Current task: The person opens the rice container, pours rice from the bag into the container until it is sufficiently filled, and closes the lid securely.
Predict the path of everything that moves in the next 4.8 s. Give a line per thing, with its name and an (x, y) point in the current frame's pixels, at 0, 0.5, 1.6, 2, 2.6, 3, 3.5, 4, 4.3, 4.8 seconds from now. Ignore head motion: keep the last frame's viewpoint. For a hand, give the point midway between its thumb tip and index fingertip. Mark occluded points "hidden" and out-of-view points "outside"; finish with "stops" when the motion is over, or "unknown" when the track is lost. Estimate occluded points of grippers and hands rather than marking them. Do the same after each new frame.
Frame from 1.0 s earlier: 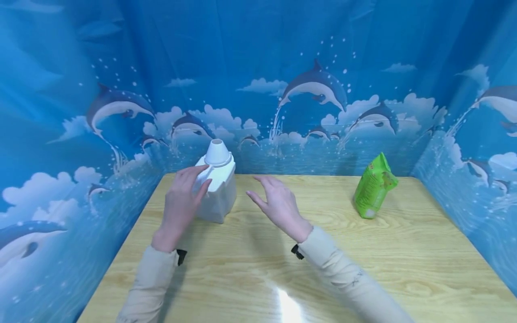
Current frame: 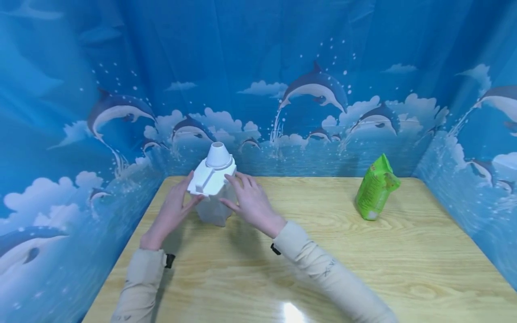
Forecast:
translucent rice container with white lid: (214, 188) (214, 188) (220, 190) (221, 191) (226, 192) (231, 193) (238, 195) (244, 196) (246, 196) (253, 197)
left hand: (197, 183) (198, 185) (205, 189) (207, 190) (211, 192) (218, 193) (225, 194) (232, 195) (234, 196) (242, 197)
right hand: (222, 187) (215, 189) (223, 192) (225, 192) (230, 194) (236, 195) (243, 196) (251, 198) (253, 198) (261, 199)

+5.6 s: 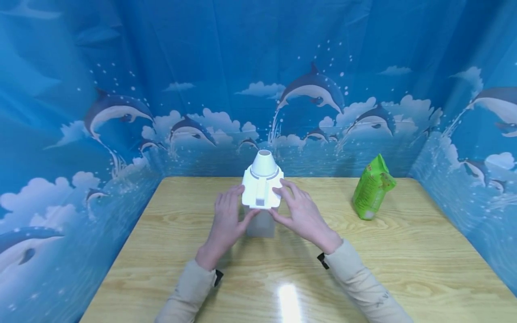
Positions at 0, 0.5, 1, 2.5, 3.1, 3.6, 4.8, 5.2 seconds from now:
translucent rice container with white lid: (262, 198) (270, 198) (276, 200) (290, 209) stops
left hand: (251, 199) (259, 199) (266, 200) (280, 213) (276, 207) (275, 208) (270, 188) (271, 192)
right hand: (271, 200) (279, 202) (286, 202) (302, 211) (302, 214) (290, 208) stops

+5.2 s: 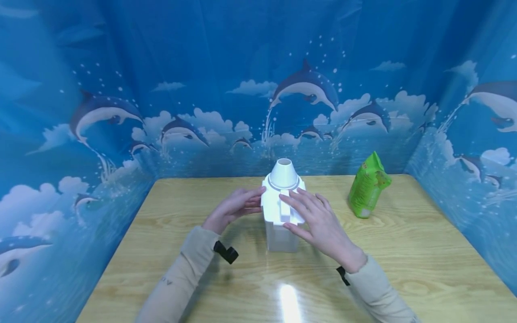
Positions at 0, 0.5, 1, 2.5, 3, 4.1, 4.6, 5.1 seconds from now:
left hand: (265, 192) (266, 192) (267, 192) (266, 193) (263, 185) (283, 210) stops
right hand: (281, 211) (281, 212) (282, 212) (282, 212) (282, 211) (286, 206) (287, 205) (308, 187)

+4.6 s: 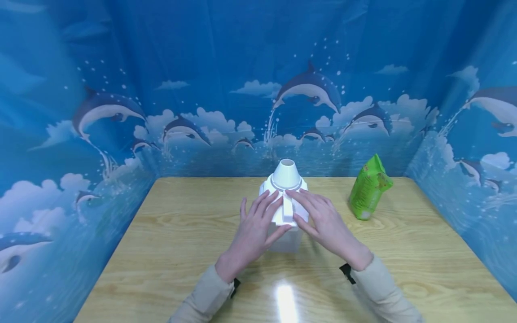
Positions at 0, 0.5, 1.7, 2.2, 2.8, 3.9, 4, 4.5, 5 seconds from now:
right hand: (289, 205) (310, 188) (301, 198) (302, 198) (301, 197) (304, 178) (303, 175) (299, 176) (303, 179)

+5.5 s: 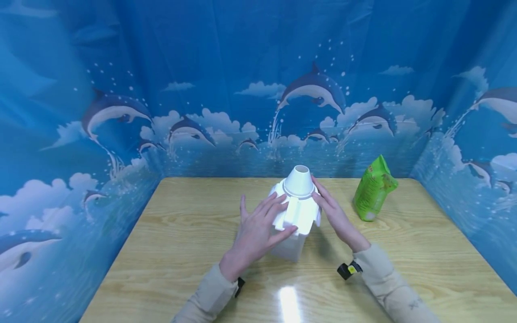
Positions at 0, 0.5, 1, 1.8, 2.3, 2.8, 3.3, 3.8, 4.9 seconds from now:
left hand: (292, 218) (288, 214) (280, 209) (270, 200) (269, 198) (268, 198) (268, 198) (260, 192) (264, 201)
right hand: (313, 184) (320, 189) (325, 192) (327, 207) (326, 213) (328, 204) (324, 204) stops

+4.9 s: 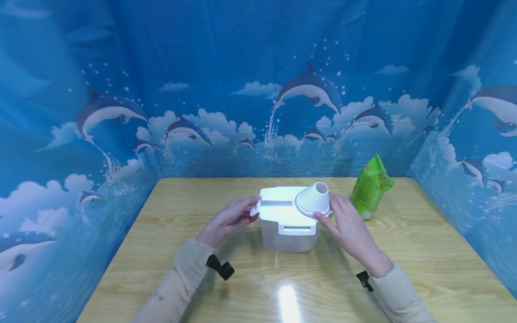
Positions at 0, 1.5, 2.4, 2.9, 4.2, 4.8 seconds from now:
left hand: (260, 201) (266, 191) (287, 207) (286, 207) unknown

